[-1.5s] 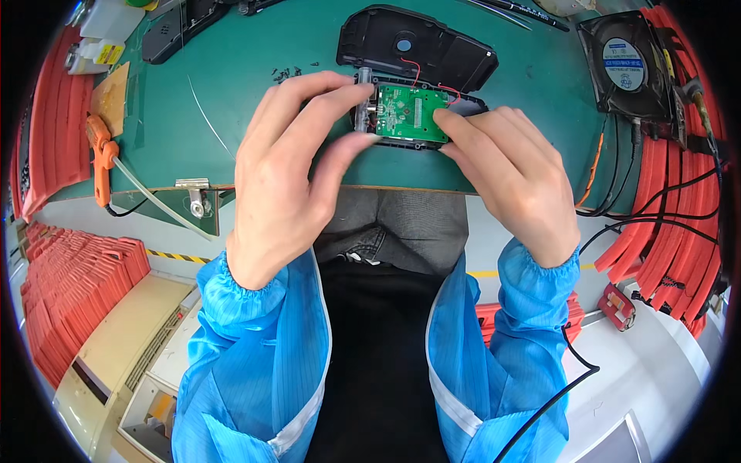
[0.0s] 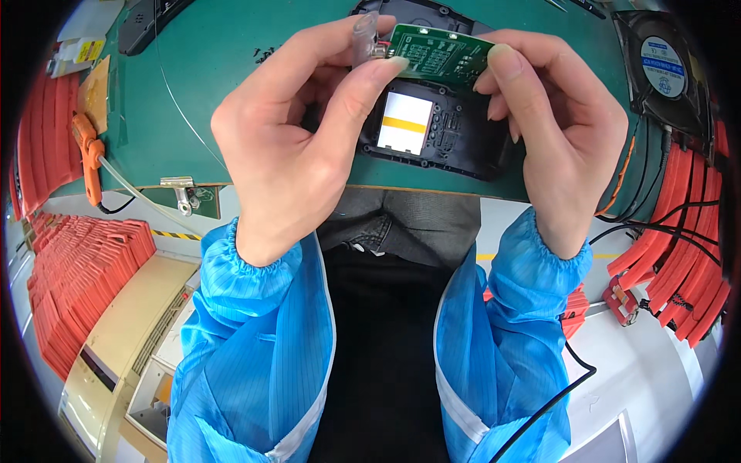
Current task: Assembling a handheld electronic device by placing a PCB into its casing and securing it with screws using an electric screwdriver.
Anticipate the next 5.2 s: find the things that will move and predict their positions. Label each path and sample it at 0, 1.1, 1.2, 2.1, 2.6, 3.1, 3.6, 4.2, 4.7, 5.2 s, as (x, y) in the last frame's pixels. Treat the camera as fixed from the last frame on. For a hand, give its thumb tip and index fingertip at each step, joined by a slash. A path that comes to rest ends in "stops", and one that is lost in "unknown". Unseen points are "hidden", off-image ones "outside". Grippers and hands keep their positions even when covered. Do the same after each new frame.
green circuit board: (438, 56) (412, 33) (411, 31) (437, 42) (444, 45) (437, 46) (439, 47) (442, 47) (428, 46) hidden
left hand: (377, 74)/(373, 25) (364, 58)/outside (364, 57)/outside (397, 65)/(382, 12) (402, 67)/(386, 14) (401, 71)/(385, 10) (403, 72)/(388, 10) (403, 72)/(391, 21) (408, 65)/(391, 14) (392, 80)/(385, 61)
right hand: (498, 63)/(483, 42) (478, 49)/outside (480, 47)/outside unknown

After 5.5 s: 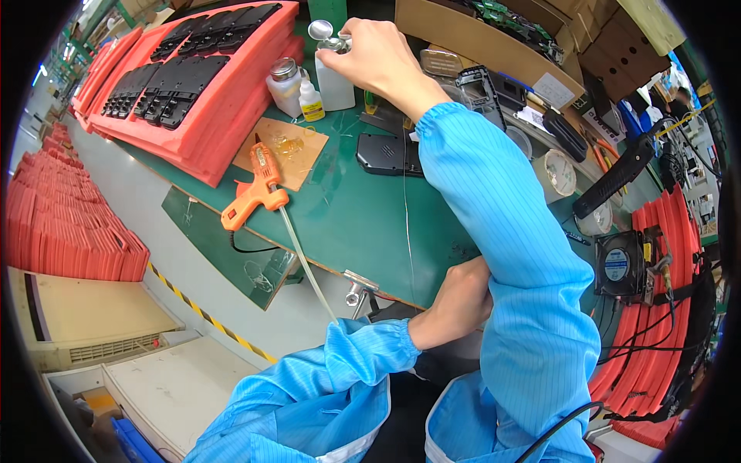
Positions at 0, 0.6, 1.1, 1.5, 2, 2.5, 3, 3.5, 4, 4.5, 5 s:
white cleaning wipe: (342, 43) (419, 120) (480, 199) (521, 267) (515, 258) (512, 274) (512, 273) (512, 272) (533, 299) (527, 173) hidden
left hand: (495, 282)/(498, 269) (495, 286)/(502, 269) (500, 274)/(501, 261) (498, 267)/(495, 255) stops
right hand: (322, 56)/(350, 37) (325, 52)/(339, 49) (436, 106)/(433, 96) (520, 285)/(523, 264) (508, 287)/(517, 259) (504, 296)/(513, 269) (503, 297)/(514, 270) (503, 295)/(515, 267) (533, 317)/(538, 294) (550, 168)/(546, 163) (550, 196)/(545, 185)

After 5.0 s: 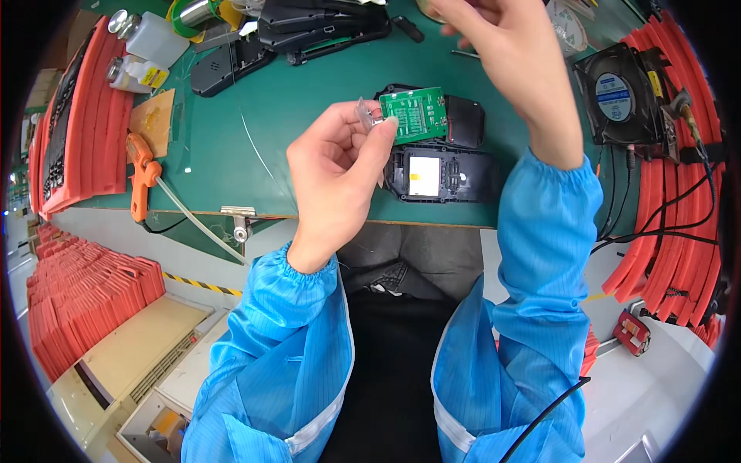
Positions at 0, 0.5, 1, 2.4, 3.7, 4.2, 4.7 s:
green circuit board: (413, 115) (424, 113) (436, 114) (442, 163) (429, 177) stops
black front casing with display window: (442, 176) (442, 176) (442, 176) (465, 189) stops
left hand: (390, 125)/(384, 111) (399, 126)/(393, 106) (392, 110)/(396, 102) (413, 188)/(431, 151) (404, 209)/(425, 171) (396, 210)/(412, 164) (385, 210)/(394, 150)
right hand: outside (453, 91)/(449, 103) (469, 99)/(461, 106) (470, 211)/(494, 185) (473, 212)/(460, 178) (475, 211)/(460, 178) unknown

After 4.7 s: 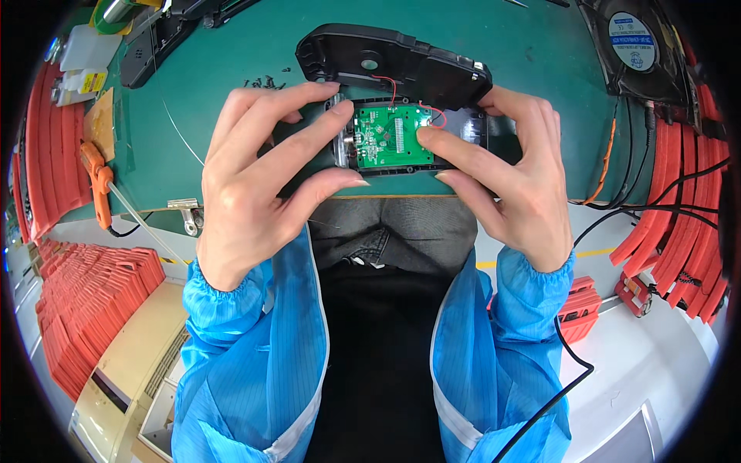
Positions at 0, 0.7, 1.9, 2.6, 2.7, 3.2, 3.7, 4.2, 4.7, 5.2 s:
black electric screwdriver: hidden hidden hidden outside outside hidden hidden (630, 197) (594, 272) (581, 256)
left hand: (343, 182)/(343, 106) (370, 186)/(394, 133) (390, 199)/(407, 135) (393, 184)/(407, 138) (396, 185)/(409, 142) (402, 182)/(406, 138) (402, 179)/(411, 136) (403, 187)/(409, 144) (401, 183)/(409, 139) (394, 177)/(411, 135)

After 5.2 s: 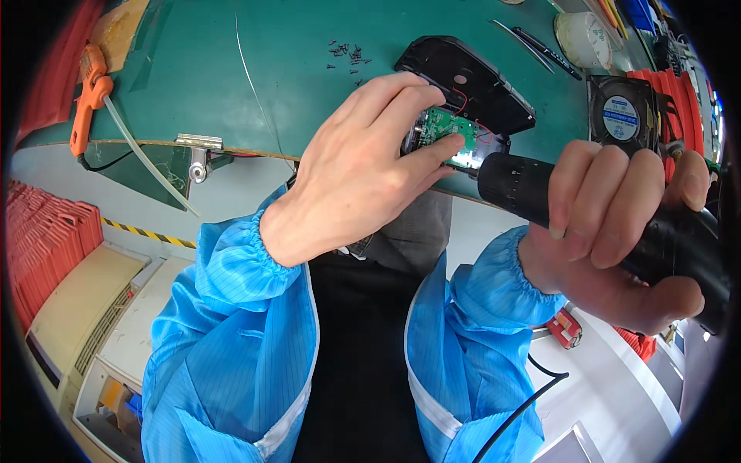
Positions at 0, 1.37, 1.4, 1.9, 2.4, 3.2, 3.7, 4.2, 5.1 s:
black electric screwdriver: (608, 220) (612, 167) (612, 166) (603, 152) (610, 171) (514, 41) (615, 223) (601, 224) (596, 235)
left hand: (422, 171)/(457, 141) (426, 175)/(453, 141) (426, 175)/(453, 142) (427, 172)/(454, 138) (427, 171)/(453, 138) (428, 168)/(440, 142) (432, 181)/(455, 145) stops
right hand: (670, 356)/(692, 202) (686, 208)/(680, 95) (684, 207)/(680, 96) (673, 207)/(681, 107) (683, 234)/(705, 138) (672, 97)/outside (693, 307)/(705, 242) (664, 292)/(682, 216) (651, 335)/(680, 250)

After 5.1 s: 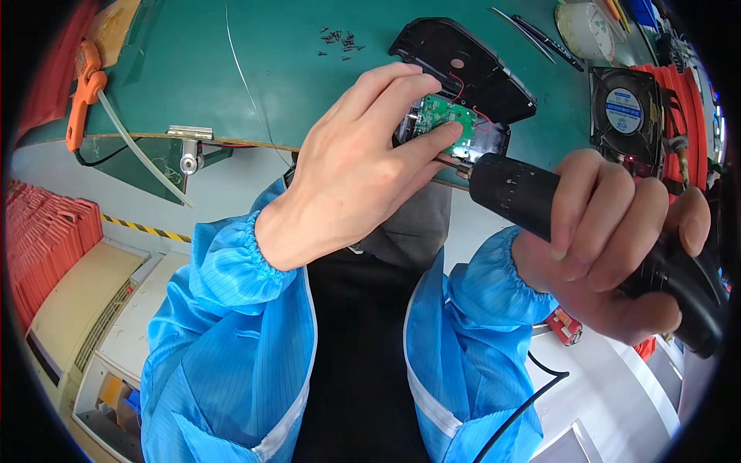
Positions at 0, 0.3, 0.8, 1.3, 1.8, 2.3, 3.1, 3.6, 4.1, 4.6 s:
black electric screwdriver: (602, 229) (603, 221) (612, 208) (608, 211) (594, 216) (600, 211) (585, 194) (584, 185) (622, 166) (607, 147)
right hand: (659, 338)/(690, 247) (669, 337)/(694, 231) (681, 297)/(696, 188) (680, 303)/(695, 193) (668, 337)/(684, 232) (670, 318)/(684, 226) (650, 244)/(655, 145) (667, 239)/(677, 141) unknown

